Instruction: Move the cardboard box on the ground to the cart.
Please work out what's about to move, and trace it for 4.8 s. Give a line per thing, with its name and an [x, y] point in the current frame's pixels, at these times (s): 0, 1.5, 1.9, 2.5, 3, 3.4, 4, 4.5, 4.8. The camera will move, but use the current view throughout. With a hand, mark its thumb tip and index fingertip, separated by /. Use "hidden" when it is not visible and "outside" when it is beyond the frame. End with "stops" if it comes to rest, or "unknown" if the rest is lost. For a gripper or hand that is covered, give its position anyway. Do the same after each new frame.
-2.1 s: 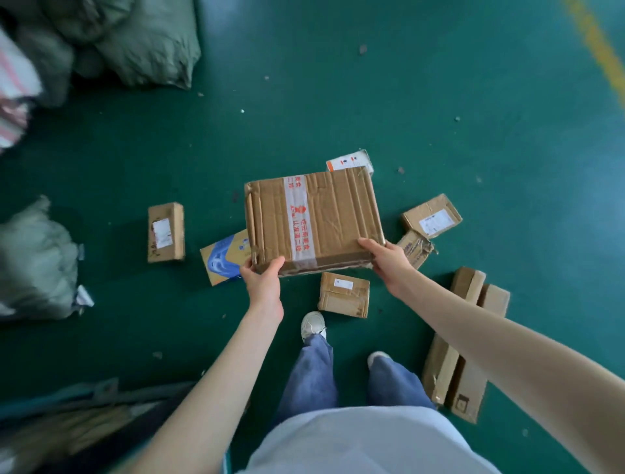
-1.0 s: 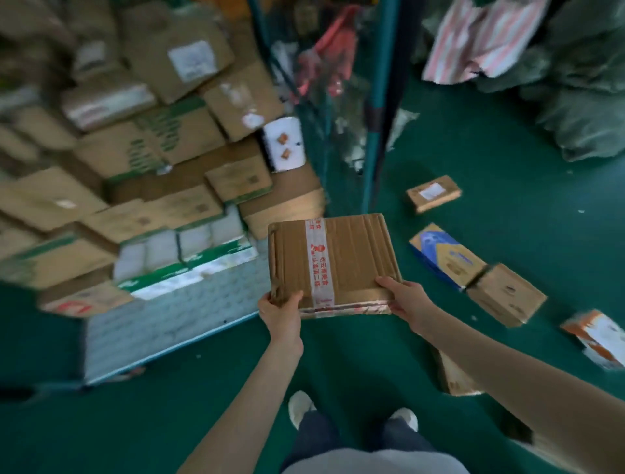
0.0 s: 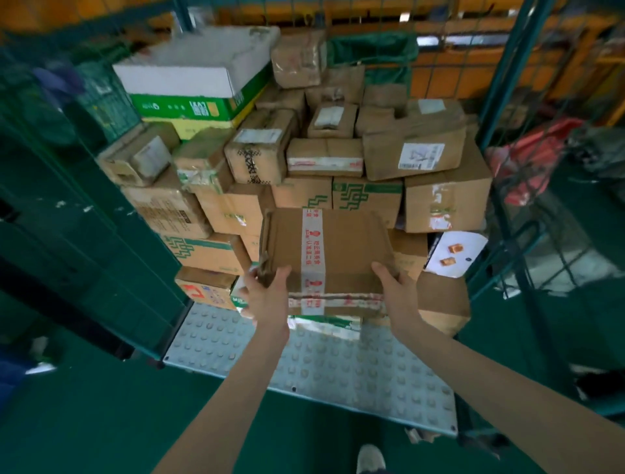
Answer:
cardboard box with red and white tape: [326, 261] [296, 80] [288, 74] [291, 73] [292, 83] [292, 83] [292, 83] hidden hidden
left hand: [285, 267]/[258, 271] [269, 80]/[244, 79] [270, 82]/[255, 78] [269, 87]/[264, 88] [283, 119]/[291, 125] [298, 184]/[304, 190] [328, 254]/[335, 262] [437, 390]/[435, 404] outside
right hand: [374, 263]/[379, 263] [323, 74]/[336, 80] [312, 57]/[335, 78] [313, 68]/[333, 85] [340, 125]/[341, 133] [356, 199]/[353, 204] [381, 298]/[373, 298] outside outside

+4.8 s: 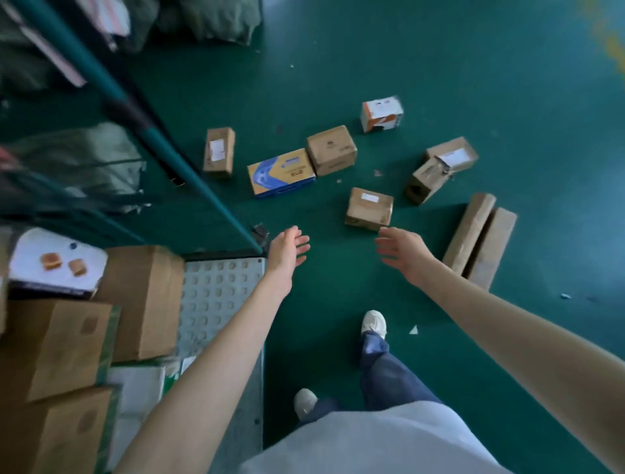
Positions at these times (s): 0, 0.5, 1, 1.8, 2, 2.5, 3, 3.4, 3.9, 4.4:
small cardboard box with small white label: [369, 209] [369, 209] [369, 209] [375, 206] [377, 195] [388, 165] [382, 173] [377, 169] [346, 133] [334, 195]
torn cardboard box with shipping label: [428, 180] [428, 180] [428, 180] [428, 180] [428, 180] [428, 180] [434, 178] [428, 176] [405, 128] [364, 131]
left hand: [296, 229]/[305, 234] [376, 158]/[381, 163] [368, 152]/[369, 154] [359, 206]/[353, 211] [365, 190]/[359, 192] [383, 152]/[361, 156] [385, 172]/[367, 155] [381, 168]/[361, 150] [352, 128]/[319, 106] [336, 177]/[288, 180]
right hand: [380, 230]/[377, 236] [462, 170]/[461, 176] [427, 161]/[434, 168] [387, 199]/[391, 199] [390, 194]/[396, 196] [407, 169]/[406, 177] [422, 164]/[451, 175] [423, 165]/[451, 169] [412, 107]/[438, 111] [383, 93]/[376, 103]

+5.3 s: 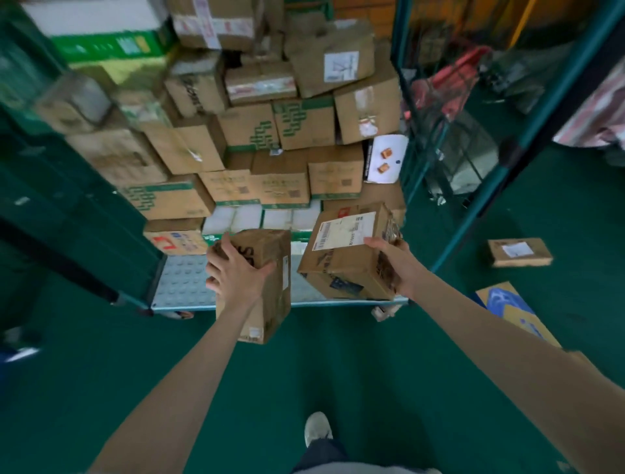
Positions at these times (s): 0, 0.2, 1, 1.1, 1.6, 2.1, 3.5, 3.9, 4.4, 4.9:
small cardboard box with small white label: [260, 281] [234, 253] [222, 84] [229, 70] [281, 1] [310, 26] [316, 6] [311, 12] stops
torn cardboard box with shipping label: [352, 252] [316, 220] [300, 41] [306, 26] outside outside outside [382, 1] outside outside
left hand: [274, 261]/[222, 235] [241, 229]/[187, 206] [212, 25]/[149, 25] [222, 15]/[158, 11] outside outside outside outside/[286, 13] outside/[286, 4] [302, 2]/outside
right hand: [362, 241]/[383, 241] [320, 202]/[344, 206] [318, 21]/[324, 33] [326, 11]/[326, 15] outside outside outside/[405, 10] outside/[401, 16] outside outside/[385, 5]

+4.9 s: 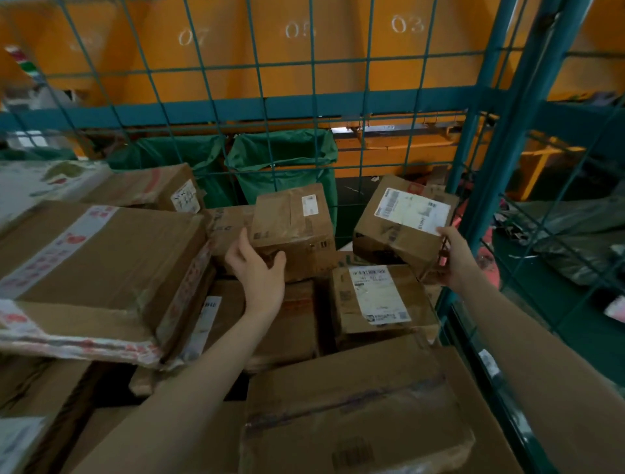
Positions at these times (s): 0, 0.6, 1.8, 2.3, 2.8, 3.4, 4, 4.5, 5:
torn cardboard box with shipping label: [404, 226] [373, 243] [375, 256] [375, 256] [375, 256] hidden hidden hidden hidden
left hand: [279, 249]/[241, 228] [293, 263]/[275, 235] [182, 367]/[208, 385] outside outside unknown
right hand: [432, 228]/[429, 235] [390, 236]/[396, 250] [373, 331]/[361, 330] outside unknown

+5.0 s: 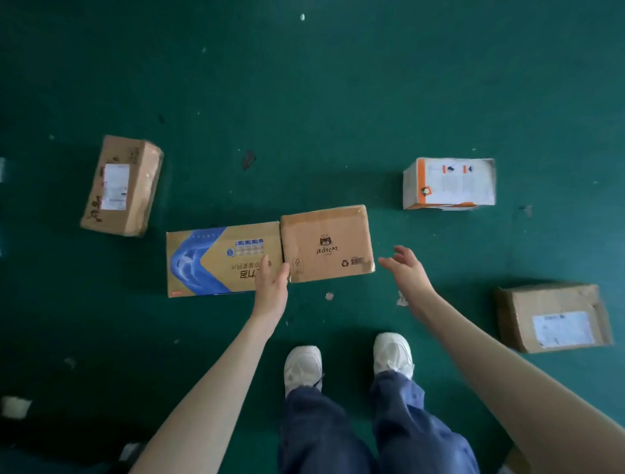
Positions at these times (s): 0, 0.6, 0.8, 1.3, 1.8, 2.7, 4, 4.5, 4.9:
Jellycat cardboard box: [327, 243] [324, 248] [311, 250] [74, 338] hidden hidden hidden hidden hidden
left hand: [285, 262]/[266, 252] [286, 270]/[279, 272] [256, 283]/[246, 283] unknown
right hand: [379, 258]/[393, 246] [353, 259]/[360, 239] [353, 261]/[362, 231] [138, 428]/[235, 259] unknown

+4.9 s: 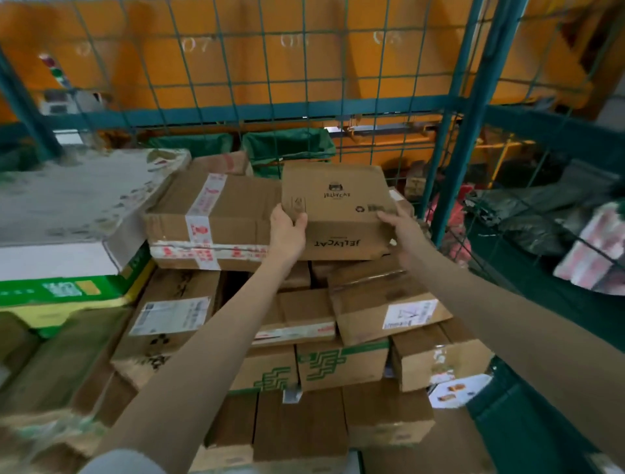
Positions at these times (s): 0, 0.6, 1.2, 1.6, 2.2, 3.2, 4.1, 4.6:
Jellycat cardboard box: [337, 210] [332, 227] [328, 223] [328, 223] [328, 223] hidden hidden hidden
left hand: [302, 210]/[279, 200] [300, 235]/[301, 211] [325, 235]/[320, 226] [366, 349]/[378, 355] outside outside outside outside
right hand: [376, 213]/[382, 198] [369, 220]/[383, 211] [397, 251]/[391, 255] [465, 391]/[451, 387] outside outside outside outside

